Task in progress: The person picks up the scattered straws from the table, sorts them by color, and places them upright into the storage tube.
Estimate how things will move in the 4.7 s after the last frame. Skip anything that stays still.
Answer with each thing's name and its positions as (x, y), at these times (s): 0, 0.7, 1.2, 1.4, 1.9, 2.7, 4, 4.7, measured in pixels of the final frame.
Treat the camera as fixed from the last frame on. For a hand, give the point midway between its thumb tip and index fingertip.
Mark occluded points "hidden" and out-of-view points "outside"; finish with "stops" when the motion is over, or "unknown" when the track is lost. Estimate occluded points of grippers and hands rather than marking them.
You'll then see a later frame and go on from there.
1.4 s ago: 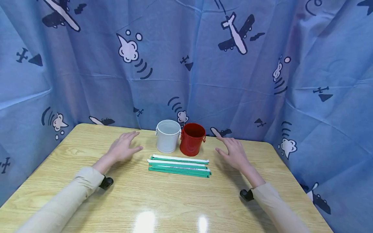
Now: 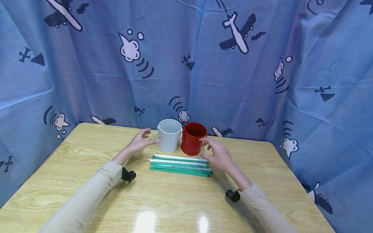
green wrapped straw: (181, 167) (181, 167) (181, 167) (181, 167) (181, 167) (181, 167) (187, 164) (185, 152)
left hand: (160, 134) (165, 132) (167, 133) (167, 132) (170, 132) stops
right hand: (205, 147) (195, 153) (191, 159) (190, 160) (188, 167) (187, 169) (191, 164) (192, 153)

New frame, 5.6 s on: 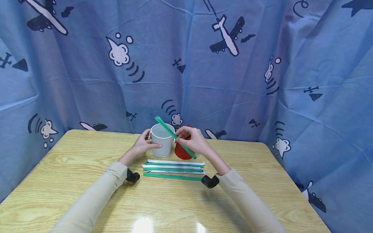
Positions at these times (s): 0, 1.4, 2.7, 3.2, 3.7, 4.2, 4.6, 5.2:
green wrapped straw: (176, 137) (170, 107) (160, 118) (154, 120) stops
right hand: (182, 138) (177, 108) (168, 123) (167, 125) (168, 129) (170, 139) (171, 150) (174, 165)

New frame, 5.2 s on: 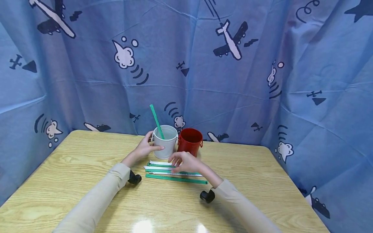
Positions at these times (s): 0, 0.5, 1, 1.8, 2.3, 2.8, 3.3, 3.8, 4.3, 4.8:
green wrapped straw: (176, 179) (176, 179) (176, 180) (176, 179) (178, 174) (176, 164) (173, 151) (171, 136) (169, 124) (168, 110)
right hand: (176, 167) (178, 174) (179, 178) (179, 177) (181, 172) (181, 164) (178, 151) (177, 135) (175, 123) (175, 110)

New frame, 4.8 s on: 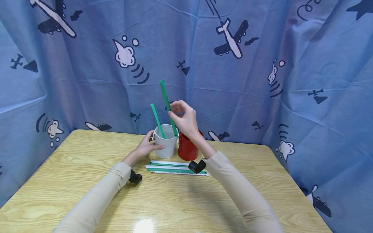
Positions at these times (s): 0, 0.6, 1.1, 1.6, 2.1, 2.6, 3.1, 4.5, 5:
green wrapped straw: (169, 109) (165, 112) (165, 116) (164, 119) (158, 121) stops
right hand: (176, 109) (172, 112) (172, 117) (172, 122) (173, 123) (174, 126) (176, 134) (182, 167) (182, 169)

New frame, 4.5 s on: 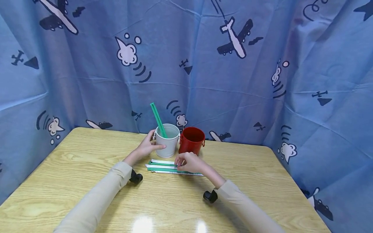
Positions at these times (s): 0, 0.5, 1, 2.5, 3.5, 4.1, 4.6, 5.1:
green wrapped straw: (177, 171) (177, 171) (177, 173) (178, 157) (179, 128) (177, 114) (172, 113) (169, 117)
right hand: (183, 167) (183, 169) (181, 172) (183, 157) (185, 129) (184, 116) (179, 114) (175, 119)

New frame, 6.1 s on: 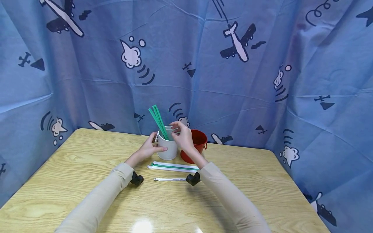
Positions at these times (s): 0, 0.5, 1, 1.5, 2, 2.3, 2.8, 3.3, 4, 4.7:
green wrapped straw: (181, 168) (181, 168) (181, 168) (181, 168) (181, 168) (180, 168) (180, 172) (180, 172) (183, 164) (180, 138)
right hand: (177, 129) (177, 134) (179, 143) (181, 158) (186, 168) (186, 167) (184, 171) (185, 170) (187, 163) (187, 137)

